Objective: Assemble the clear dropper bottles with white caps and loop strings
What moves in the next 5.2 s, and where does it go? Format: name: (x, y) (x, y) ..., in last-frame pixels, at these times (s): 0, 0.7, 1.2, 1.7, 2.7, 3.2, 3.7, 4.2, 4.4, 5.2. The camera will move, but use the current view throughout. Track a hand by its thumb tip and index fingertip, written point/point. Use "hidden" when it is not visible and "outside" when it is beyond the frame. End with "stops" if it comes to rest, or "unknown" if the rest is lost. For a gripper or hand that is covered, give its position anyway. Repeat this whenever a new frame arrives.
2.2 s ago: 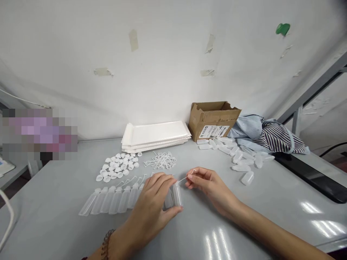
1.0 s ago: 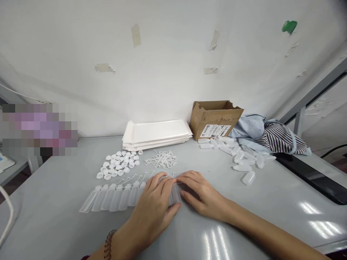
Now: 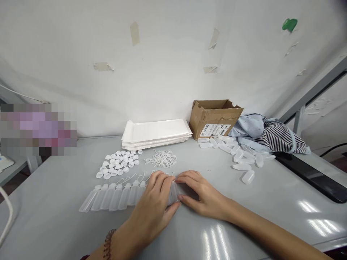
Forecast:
clear dropper bottle: (248, 177) (248, 177) (248, 177) (246, 176) (218, 162) (211, 166) (205, 171) (190, 174) (186, 179) (182, 183)
white loop string: hidden hidden hidden hidden hidden hidden (152, 159) (179, 162) (176, 160) (184, 175)
left hand: (175, 198)/(178, 182) (148, 165)/(148, 163) (155, 169)/(153, 164) (140, 163)/(147, 162) (137, 155)/(138, 158) (136, 155)/(138, 158) (150, 162)/(151, 166) (170, 176)/(171, 182) (167, 174)/(170, 181) (169, 176)/(171, 182)
right hand: (181, 198)/(173, 184) (255, 169)/(243, 166) (249, 172)/(237, 169) (255, 180)/(241, 176) (213, 162)/(213, 159) (205, 165)/(205, 164) (200, 172)/(196, 166) (197, 182)/(199, 176) (194, 188)/(197, 182) (192, 191)/(197, 185)

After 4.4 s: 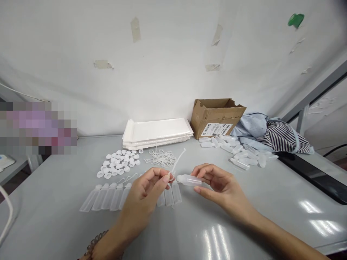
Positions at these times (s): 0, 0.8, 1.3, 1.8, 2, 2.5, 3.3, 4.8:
clear dropper bottle: (189, 181) (186, 184) (186, 185) (186, 190) (189, 197) (191, 199) (189, 198) (181, 192)
white loop string: (178, 160) (186, 175) (186, 168) (181, 170) (191, 176) (196, 179) (198, 179) hidden
left hand: (169, 175)/(171, 181) (171, 177)/(172, 182) (174, 182)/(179, 184) (178, 188)/(180, 188) (181, 198)/(185, 198) (186, 197)/(191, 198) (186, 201)/(192, 185) (182, 199)/(182, 182)
right hand: (196, 189)/(200, 183) (194, 192)/(199, 185) (192, 194)/(200, 190) (191, 201)/(199, 191) (191, 209)/(190, 198) (192, 206)/(184, 188) (188, 194)/(188, 188) (187, 181)/(181, 182)

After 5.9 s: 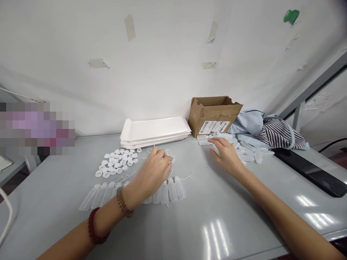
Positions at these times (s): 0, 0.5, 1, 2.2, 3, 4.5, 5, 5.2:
clear dropper bottle: (204, 143) (206, 144) (203, 146) (183, 177) (183, 186) (186, 189) (188, 187) (188, 185)
white loop string: hidden (167, 151) (135, 148) hidden (165, 211) (192, 167) (195, 168) hidden
left hand: (170, 163)/(172, 166) (170, 150)/(172, 152) (134, 144)/(135, 144) (168, 179)/(170, 183) (178, 188)/(178, 188) (183, 195)/(186, 174) (185, 194)/(190, 176) (186, 191)/(189, 177)
right hand: (210, 148)/(206, 142) (210, 148)/(200, 143) (206, 150)/(198, 143) (189, 183)/(196, 185) (187, 193)/(186, 188) (187, 183)/(184, 184) (194, 172)/(196, 160) (194, 176)/(187, 176)

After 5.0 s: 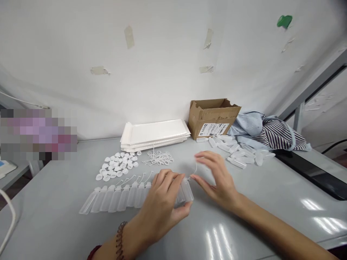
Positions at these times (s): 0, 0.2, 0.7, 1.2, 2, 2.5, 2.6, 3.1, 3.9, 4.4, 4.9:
clear dropper bottle: hidden hidden hidden hidden hidden hidden hidden (216, 145) (204, 151) (191, 174) (190, 179)
white loop string: hidden hidden hidden hidden hidden hidden hidden (157, 135) (160, 143) (176, 178) (185, 198)
left hand: (184, 197)/(189, 179) (185, 194)/(188, 180) (185, 197)/(188, 183) (183, 197)/(184, 179) (157, 159)/(160, 160) (168, 160)/(168, 165) (168, 160)/(169, 164) (158, 127)/(158, 131) (160, 135)/(163, 138) (180, 177)/(183, 171) (184, 180)/(186, 179)
right hand: (194, 175)/(195, 162) (194, 179)/(186, 179) (191, 180)/(185, 183) (189, 181)/(184, 182) (215, 147)/(212, 146) (215, 150)/(210, 145) (214, 150)/(210, 144) (217, 147)/(209, 148) (205, 154)/(201, 148) (192, 180)/(186, 170) (191, 184)/(186, 174)

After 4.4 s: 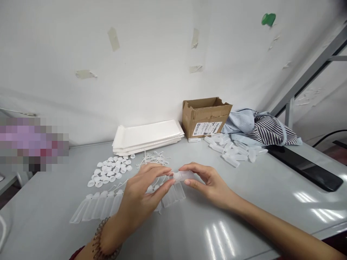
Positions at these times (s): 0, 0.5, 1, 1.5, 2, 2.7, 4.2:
clear dropper bottle: (183, 176) (180, 181) (181, 184) (182, 179) (184, 184) (186, 190) (186, 188)
white loop string: (167, 181) (177, 200) (182, 202) (188, 159) (192, 165) (195, 170) hidden
left hand: (171, 179)/(173, 173) (176, 182)/(177, 181) (175, 181)/(181, 186) (185, 193)/(179, 169) (183, 192)/(182, 173) (188, 198)/(189, 178) (190, 194)/(186, 176)
right hand: (184, 181)/(178, 172) (183, 185)/(177, 176) (183, 191)/(173, 176) (185, 176)/(179, 172) (186, 181)/(181, 177) (183, 183)/(185, 181) (189, 178)/(183, 182)

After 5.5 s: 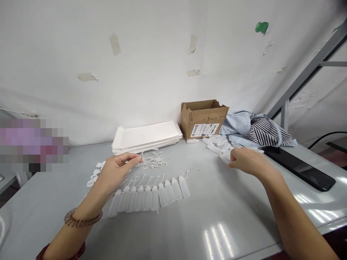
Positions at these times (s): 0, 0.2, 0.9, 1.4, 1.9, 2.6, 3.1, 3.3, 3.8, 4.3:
clear dropper bottle: (228, 159) (226, 158) (183, 166) (182, 169) (184, 173) (179, 181) (189, 174) (195, 174) (195, 182) (192, 181)
white loop string: (141, 156) (143, 157) (171, 177) (171, 181) (173, 182) (189, 160) (196, 153) (200, 155) (196, 169) hidden
left hand: (141, 157)/(141, 162) (142, 157)/(145, 163) (168, 183)/(162, 197) (168, 186)/(164, 202) (170, 186)/(163, 205) (179, 193)/(175, 166) (187, 182)/(191, 164) (192, 181)/(195, 166) (195, 192)/(192, 179) (192, 189)/(188, 179)
right hand: (232, 164)/(236, 165) (230, 164)/(233, 165) (188, 172)/(186, 165) (186, 175)/(183, 165) (185, 179)/(178, 164) (184, 180)/(176, 177) (190, 174)/(182, 171) (193, 169)/(190, 171) (198, 170)/(192, 168) (194, 173)/(192, 178)

